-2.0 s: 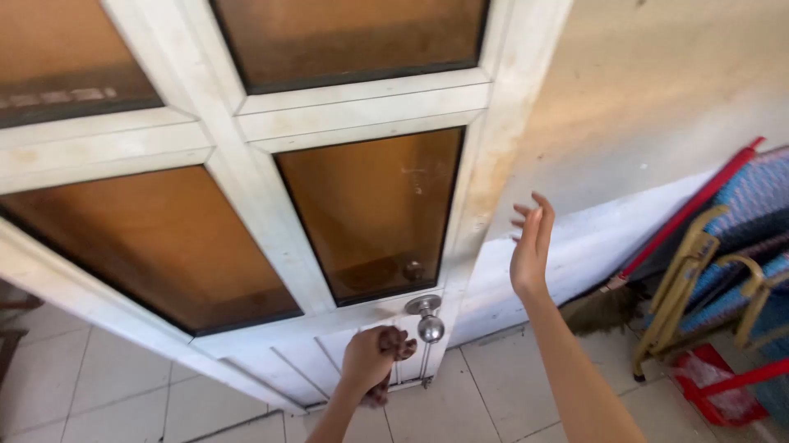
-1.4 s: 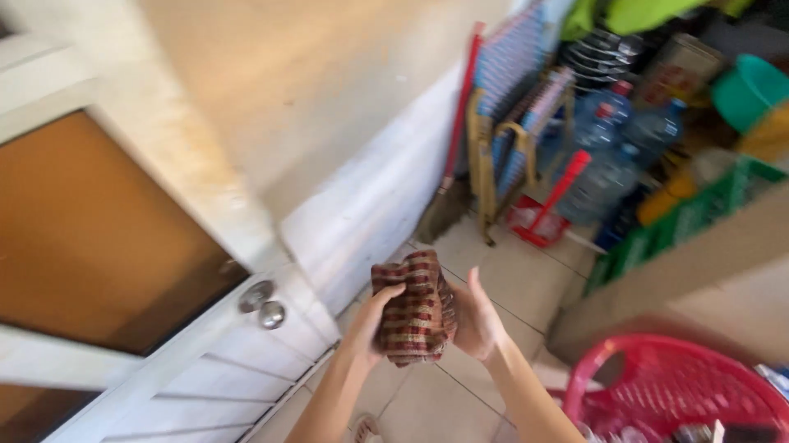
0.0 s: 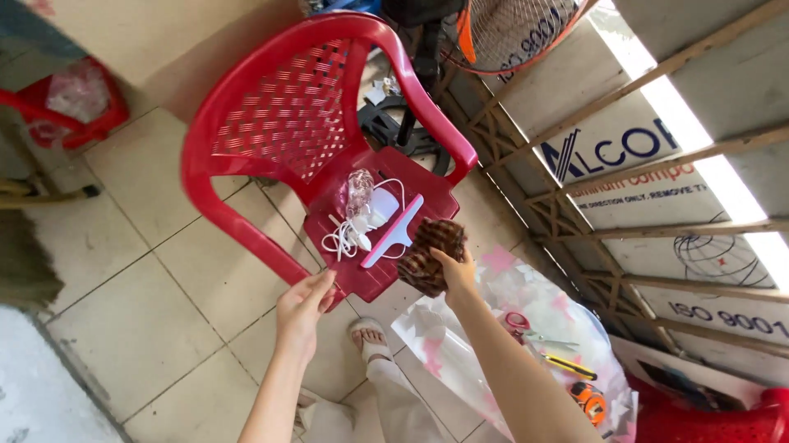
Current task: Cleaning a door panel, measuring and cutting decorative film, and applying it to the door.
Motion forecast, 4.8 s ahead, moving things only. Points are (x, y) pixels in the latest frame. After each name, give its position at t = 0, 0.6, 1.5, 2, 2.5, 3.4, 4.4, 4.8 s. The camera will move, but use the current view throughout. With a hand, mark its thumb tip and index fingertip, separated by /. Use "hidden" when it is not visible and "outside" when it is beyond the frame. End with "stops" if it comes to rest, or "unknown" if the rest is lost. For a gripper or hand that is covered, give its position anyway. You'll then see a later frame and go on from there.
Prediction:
red checkered cloth: (432, 255) (400, 206) stops
orange and black tape measure: (589, 401) (589, 401) (591, 404) (614, 415) (603, 404) (586, 405) (591, 399) (591, 399)
red-handled scissors: (528, 333) (528, 333) (528, 333) (543, 340) (540, 329) (562, 313) (537, 307) (533, 304)
small yellow-handled brush: hidden hidden (560, 301) (560, 301) (560, 301) (560, 301) (544, 309) (538, 312)
left hand: (332, 274)/(333, 274) (377, 243)/(377, 247) (497, 329)/(494, 325) (536, 351)/(546, 330) (540, 345)/(534, 337) (566, 328)/(581, 312) (540, 311)/(543, 305) (537, 311)/(538, 301)
right hand: (429, 246)/(449, 242) (459, 235)/(468, 227) (565, 420)/(583, 388) (581, 420)/(610, 402) (586, 393)/(600, 382) (567, 394)/(582, 389) (572, 384)/(586, 386) (574, 384)/(586, 386)

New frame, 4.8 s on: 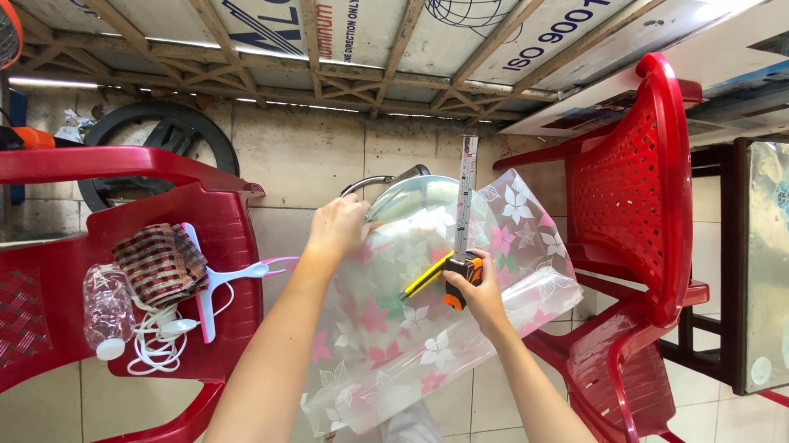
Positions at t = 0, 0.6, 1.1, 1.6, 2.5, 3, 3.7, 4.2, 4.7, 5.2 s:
orange and black tape measure: (461, 279) (464, 277) (464, 276) (464, 278) (462, 276) (458, 275) (456, 277) (455, 278) (449, 278) (359, 281)
red-handled scissors: (371, 217) (374, 211) (380, 205) (310, 217) (229, 419) (236, 360) (169, 405) (129, 388) (60, 428) (60, 428)
small yellow-handled brush: (374, 225) (402, 191) (398, 182) (299, 154) (218, 411) (223, 381) (170, 388) (132, 399) (85, 423) (85, 423)
white slotted plastic scraper: hidden hidden hidden (359, 210) (238, 342) (232, 310) (179, 326) stops
left hand: (369, 229)/(364, 216) (383, 219)/(376, 199) (398, 210)/(379, 195) (317, 181)/(309, 186) (270, 375)/(269, 385) (261, 342)/(259, 343) (244, 353)/(252, 346) (204, 350)/(205, 350) (205, 364)/(199, 367) (171, 364)/(160, 352)
right hand: (441, 275)/(464, 254) (444, 274)/(466, 253) (444, 274)/(467, 253) (446, 271)/(466, 254) (449, 261)/(467, 258) (443, 260)/(462, 259) (443, 261)/(466, 260) (440, 262)/(466, 260) (430, 265)/(462, 258) (337, 296)/(361, 249)

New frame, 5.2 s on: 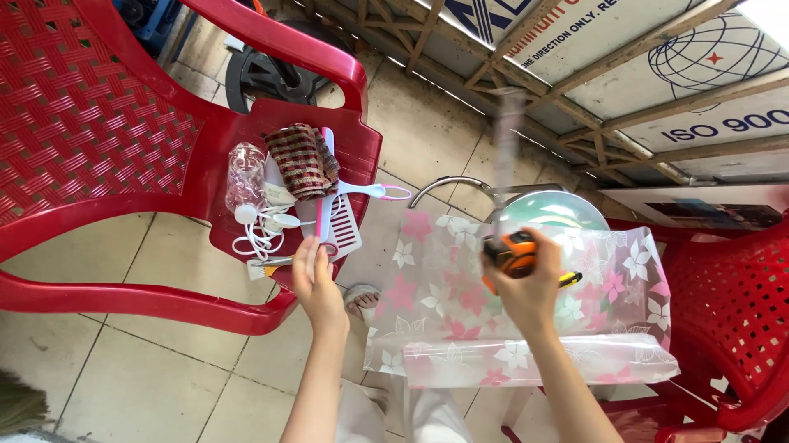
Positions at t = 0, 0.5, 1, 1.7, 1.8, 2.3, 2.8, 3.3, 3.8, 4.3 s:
orange and black tape measure: (510, 256) (457, 277) (455, 280) (473, 278) (464, 283) (446, 301) (425, 294) (410, 290) (401, 279) (387, 276)
left hand: (321, 251)/(309, 237) (286, 243)/(288, 214) (300, 257)/(302, 232) (307, 273)/(311, 258) (301, 264)/(298, 239) (363, 278)/(364, 246) (406, 286)/(405, 257) (408, 301)/(393, 255) (393, 299)/(378, 254) (412, 295)/(368, 265)
right hand: (482, 261)/(525, 229) (443, 298)/(455, 246) (446, 298)/(450, 251) (465, 291)/(466, 254) (454, 307)/(453, 253) (445, 293)/(431, 264) (408, 331)/(429, 245) (425, 276)/(410, 246) (394, 308)/(409, 258) (392, 289)/(397, 264)

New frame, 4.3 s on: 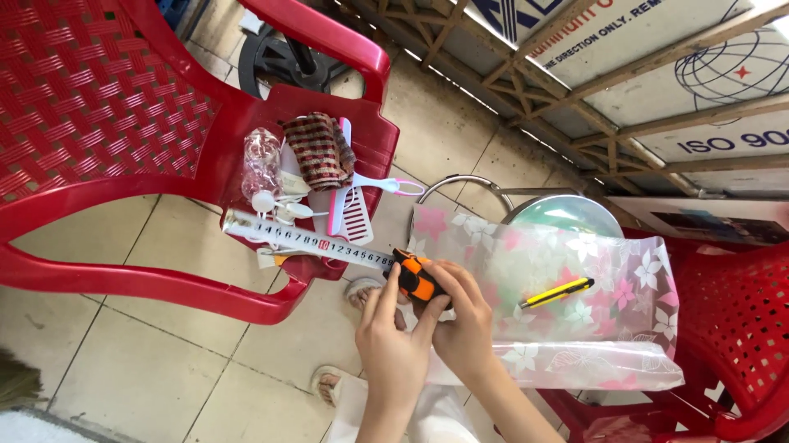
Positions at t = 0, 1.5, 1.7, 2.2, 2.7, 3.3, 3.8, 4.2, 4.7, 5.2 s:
orange and black tape measure: (415, 278) (526, 255) (610, 290) (578, 316) (580, 303) (585, 296) (576, 299) (577, 296) (602, 317) (618, 310)
yellow utility knife: (556, 293) (556, 293) (556, 293) (573, 292) (589, 286) (611, 277) (617, 283) (625, 281) (675, 293) (696, 291)
large floral film sheet: (536, 303) (536, 303) (536, 303) (536, 303) (536, 303) (529, 288) (531, 276) (512, 267) (486, 257) (492, 257)
left hand: (440, 298)/(395, 266) (398, 258)/(384, 244) (423, 272)/(404, 254) (420, 284)/(403, 271) (387, 331)/(358, 350) (434, 282)/(397, 270) (459, 277)/(426, 262) (424, 291)/(419, 278) (401, 257)/(391, 248) (415, 248)/(403, 237)
right hand: (419, 291)/(427, 267) (542, 242)/(536, 225) (646, 263)/(619, 267) (567, 283)/(579, 300) (586, 276)/(580, 279) (599, 274)/(589, 282) (591, 275)/(582, 287) (592, 274)/(582, 286) (578, 282)/(599, 301) (586, 278)/(631, 265)

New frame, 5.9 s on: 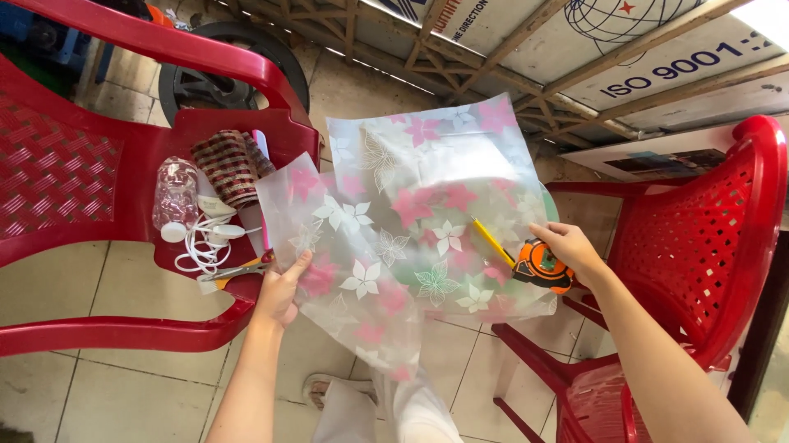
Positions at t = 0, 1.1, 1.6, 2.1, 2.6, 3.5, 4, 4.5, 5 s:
orange and black tape measure: (544, 265) (536, 222) stops
yellow utility knife: (493, 242) (493, 242) (493, 242) (467, 223) (476, 222) (391, 214) (263, 234) (269, 235) (280, 233)
large floral film sheet: (394, 234) (354, 228) (353, 231) (344, 230) (157, 188) (124, 199) (94, 196) (99, 201) (132, 182)
left hand: (314, 251)/(307, 242) (270, 253)/(266, 243) (264, 258)/(261, 244) (259, 265)/(255, 249) outside/(21, 244) (7, 271)/(16, 293) outside/(9, 287) (4, 265)/outside (199, 258)/(168, 263)
right hand: (524, 231)/(533, 243) (571, 197)/(555, 203) (487, 223)/(491, 215) (479, 242)/(490, 239) (482, 234)/(490, 240) (412, 224)/(414, 219) (247, 252)/(282, 231) (264, 247)/(275, 232) (384, 233)/(378, 222)

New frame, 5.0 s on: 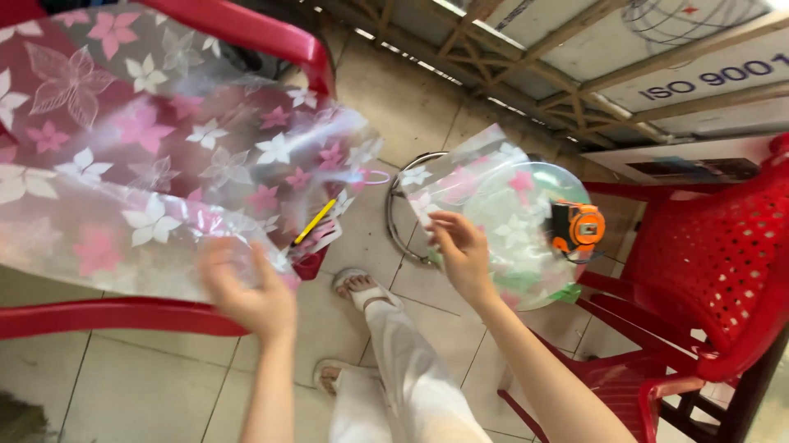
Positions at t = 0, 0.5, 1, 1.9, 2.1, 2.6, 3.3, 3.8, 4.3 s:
left hand: (256, 243)/(227, 247) (448, 230)/(435, 239) (400, 243)/(402, 252) unknown
right hand: (435, 227)/(430, 215) (551, 232)/(573, 200) (555, 229)/(579, 195) unknown

